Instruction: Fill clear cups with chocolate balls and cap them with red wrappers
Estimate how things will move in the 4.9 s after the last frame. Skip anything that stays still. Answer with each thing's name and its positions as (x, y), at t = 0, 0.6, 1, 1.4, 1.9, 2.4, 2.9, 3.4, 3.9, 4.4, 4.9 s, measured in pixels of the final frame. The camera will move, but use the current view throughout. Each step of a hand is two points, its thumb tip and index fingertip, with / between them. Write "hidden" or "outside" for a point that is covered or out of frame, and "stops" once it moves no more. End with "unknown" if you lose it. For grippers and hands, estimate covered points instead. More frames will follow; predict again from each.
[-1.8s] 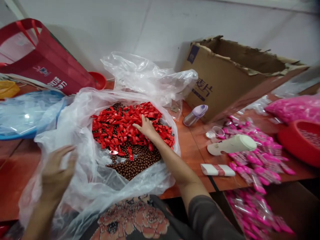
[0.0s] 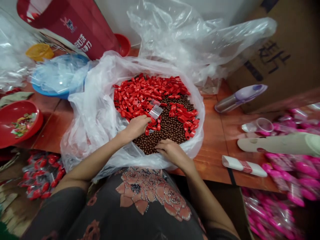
small clear cup: hidden hidden (151, 140) (166, 133) (169, 132) (156, 131) (155, 131) (158, 133) (154, 131) stops
red plastic cap: hidden hidden hidden hidden hidden hidden (165, 122) (172, 128) (165, 132) (161, 129) (160, 132)
left hand: (146, 123)/(150, 123) (152, 125)/(155, 123) (154, 140)/(153, 138) (167, 137)/(168, 133) (167, 136)/(169, 130) (156, 134)/(157, 128) (154, 134)/(156, 127) (157, 137)/(159, 130) (157, 135)/(160, 128) (158, 135)/(161, 124) (155, 135)/(157, 123)
right hand: (157, 149)/(153, 150) (176, 128)/(171, 127) (171, 123)/(166, 122) (185, 128)/(178, 125) (175, 116)/(168, 114) (164, 121)/(158, 117) (165, 123)/(165, 117) (167, 128)/(171, 125) (162, 134)/(163, 125) (163, 133)/(162, 125) (158, 136)/(159, 126)

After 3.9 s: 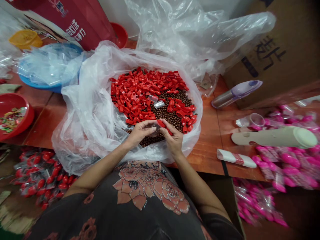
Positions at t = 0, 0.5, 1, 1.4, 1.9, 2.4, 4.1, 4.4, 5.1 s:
small clear cup: (153, 126) (153, 127) (151, 127) (148, 126) (146, 126) (148, 127) hidden (74, 117) (74, 117)
small clear cup: (159, 104) (159, 104) (159, 104) (159, 104) (159, 104) (159, 104) (159, 104) (159, 104) (162, 122)
red plastic cap: (164, 127) (160, 124) (158, 127) (158, 126) (151, 123) (153, 122) hidden (74, 112) (74, 112)
left hand: (156, 129)/(158, 122) (157, 130)/(160, 118) (154, 129)/(156, 117) (155, 127)/(156, 119) (152, 129)/(151, 118) (152, 130)/(150, 113) (63, 104)/(65, 104) (59, 95)/(58, 94) (160, 121)/(163, 119)
right hand: (161, 129)/(162, 119) (162, 127)/(161, 120) (157, 131)/(158, 120) (159, 128)/(161, 119) (156, 128)/(152, 117) (157, 129)/(155, 119) (154, 121)/(152, 116) (173, 111)/(169, 111) (177, 110)/(178, 112)

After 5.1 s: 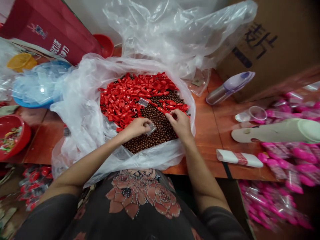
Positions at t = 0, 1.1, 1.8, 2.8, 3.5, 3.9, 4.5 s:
small clear cup: (150, 129) (161, 114) (149, 125) (146, 129) (147, 132) (147, 133) (148, 135)
red plastic cap: hidden (179, 121) (163, 119) (154, 127) (153, 129) stops
left hand: (150, 127)/(153, 124) (161, 116)/(161, 110) (153, 129)/(154, 122) (152, 134)/(155, 120) (154, 136)/(155, 125) (156, 135)/(158, 131) (157, 139)/(158, 129)
right hand: (166, 114)/(168, 115) (178, 118)/(179, 110) (161, 123)/(162, 117) (160, 133)/(156, 129) (159, 136)/(156, 131) stops

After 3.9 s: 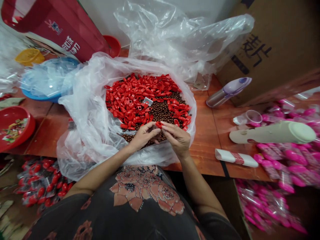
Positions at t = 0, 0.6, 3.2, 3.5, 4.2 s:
small clear cup: (153, 127) (153, 129) hidden (68, 125) (68, 125)
red plastic cap: (159, 125) (159, 126) hidden (67, 120) (67, 120)
red plastic cap: hidden hidden hidden (167, 105) (165, 130)
right hand: (164, 131)/(161, 127) (163, 131)/(162, 126) (167, 109)/(168, 105) (168, 109)/(167, 103) (168, 129)/(167, 129)

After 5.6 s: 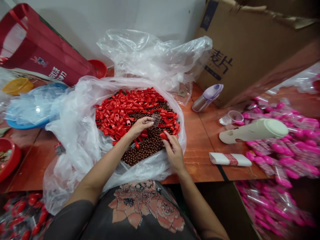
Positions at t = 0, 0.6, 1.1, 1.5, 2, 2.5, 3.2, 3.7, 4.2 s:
small clear cup: (155, 120) (149, 125) (146, 130) (146, 132) (145, 134) (144, 132) (144, 139) stops
red plastic cap: (163, 136) (166, 130) (155, 123) (154, 125) (151, 131) (152, 131) (148, 132) (145, 133) (145, 134)
left hand: (155, 124)/(154, 121) (147, 130)/(147, 124) (149, 135)/(150, 129) (149, 136)/(150, 131) (151, 137)/(152, 126) (143, 131)/(146, 125) (145, 143)/(144, 126) (135, 130)/(139, 121) (134, 130)/(143, 124)
right hand: (165, 141)/(164, 130) (164, 136)/(165, 125) (157, 128)/(152, 121) (156, 130)/(151, 124) (153, 136)/(148, 131) (152, 134)/(147, 129) (147, 137)/(143, 136) (150, 138)/(150, 130) (137, 149)/(140, 131)

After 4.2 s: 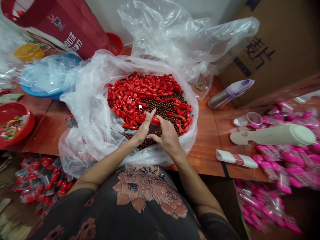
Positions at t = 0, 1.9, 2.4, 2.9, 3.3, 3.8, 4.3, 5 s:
small clear cup: (153, 126) (72, 125) stops
small clear cup: hidden hidden hidden hidden hidden hidden (127, 99) (154, 130)
red plastic cap: (155, 121) (72, 119) stops
left hand: (149, 113)/(158, 109) (91, 93)/(93, 87) (144, 91)/(138, 83) (139, 101)/(137, 98) (137, 97)/(138, 93) (138, 98)/(138, 92) (133, 97)/(133, 97) (157, 127)/(159, 124)

